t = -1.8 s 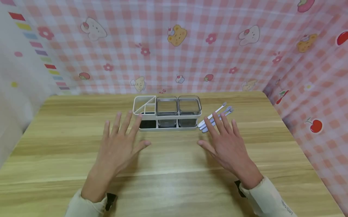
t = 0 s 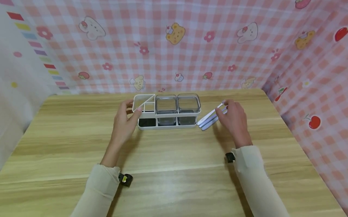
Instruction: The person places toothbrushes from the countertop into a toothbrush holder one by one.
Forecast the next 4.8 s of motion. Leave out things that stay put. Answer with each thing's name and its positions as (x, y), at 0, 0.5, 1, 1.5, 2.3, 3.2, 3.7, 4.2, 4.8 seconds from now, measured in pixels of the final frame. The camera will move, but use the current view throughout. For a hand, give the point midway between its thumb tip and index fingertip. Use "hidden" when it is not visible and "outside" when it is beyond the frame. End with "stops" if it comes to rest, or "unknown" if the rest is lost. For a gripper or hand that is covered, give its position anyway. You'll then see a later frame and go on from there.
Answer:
light blue toothbrush: (215, 120) (215, 120) (216, 120) (216, 120) (225, 123) (222, 110) (220, 103) (215, 97) (198, 93)
right hand: (218, 107) (220, 109) (221, 110) (220, 115) (219, 114) (217, 99) (216, 92) (211, 87) (195, 83)

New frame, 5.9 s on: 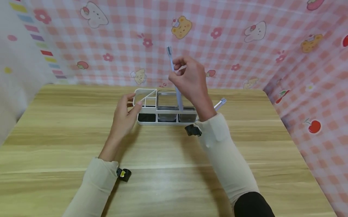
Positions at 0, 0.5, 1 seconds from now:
light blue toothbrush: (176, 80) (165, 74) (156, 72)
right hand: (172, 71) (162, 67) (153, 66)

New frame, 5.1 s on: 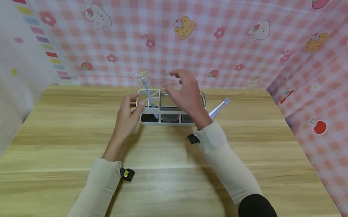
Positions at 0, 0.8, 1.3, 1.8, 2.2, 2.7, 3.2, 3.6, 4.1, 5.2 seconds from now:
lavender toothbrush: (216, 113) (216, 113) (216, 113) (216, 113) (216, 113) (215, 113) (218, 115) (220, 114) (220, 111) (217, 93)
right hand: (167, 80) (214, 71) (222, 85) (222, 94) (218, 103) (217, 109) (216, 110) (218, 108) (219, 104) (216, 86)

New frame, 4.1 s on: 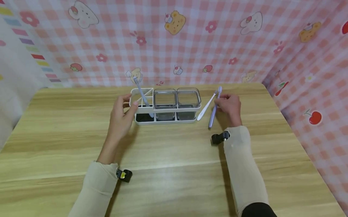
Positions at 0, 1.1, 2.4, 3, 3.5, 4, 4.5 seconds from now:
lavender toothbrush: (215, 107) (211, 89) (189, 73) (177, 72) (167, 73) (159, 75) (154, 82)
right hand: (214, 100) (211, 82) (190, 65) (179, 64) (170, 66) (161, 70) (156, 79)

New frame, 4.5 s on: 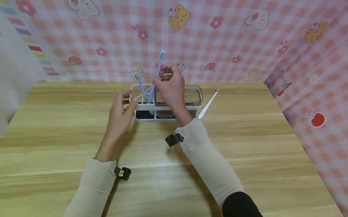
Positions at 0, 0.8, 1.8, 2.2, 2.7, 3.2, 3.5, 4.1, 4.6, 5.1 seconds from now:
lavender toothbrush: (156, 79) (153, 89) (152, 94) stops
right hand: (158, 76) (154, 85) (157, 85) (172, 75) (189, 70) (202, 68) (207, 70) (211, 77) (213, 85) (213, 91)

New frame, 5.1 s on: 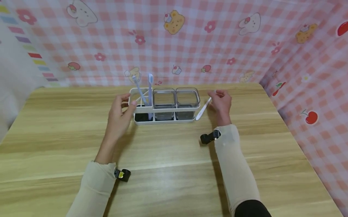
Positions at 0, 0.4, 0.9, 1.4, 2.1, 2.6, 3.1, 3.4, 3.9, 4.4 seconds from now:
white toothbrush: (206, 105) (204, 105) (204, 105) (207, 106) (210, 104) (210, 96) (210, 88) (210, 82) (205, 76) (196, 69)
right hand: (209, 92) (205, 97) (205, 102) (208, 101) (209, 96) (211, 88) (212, 79) (214, 74) (212, 68) (207, 62)

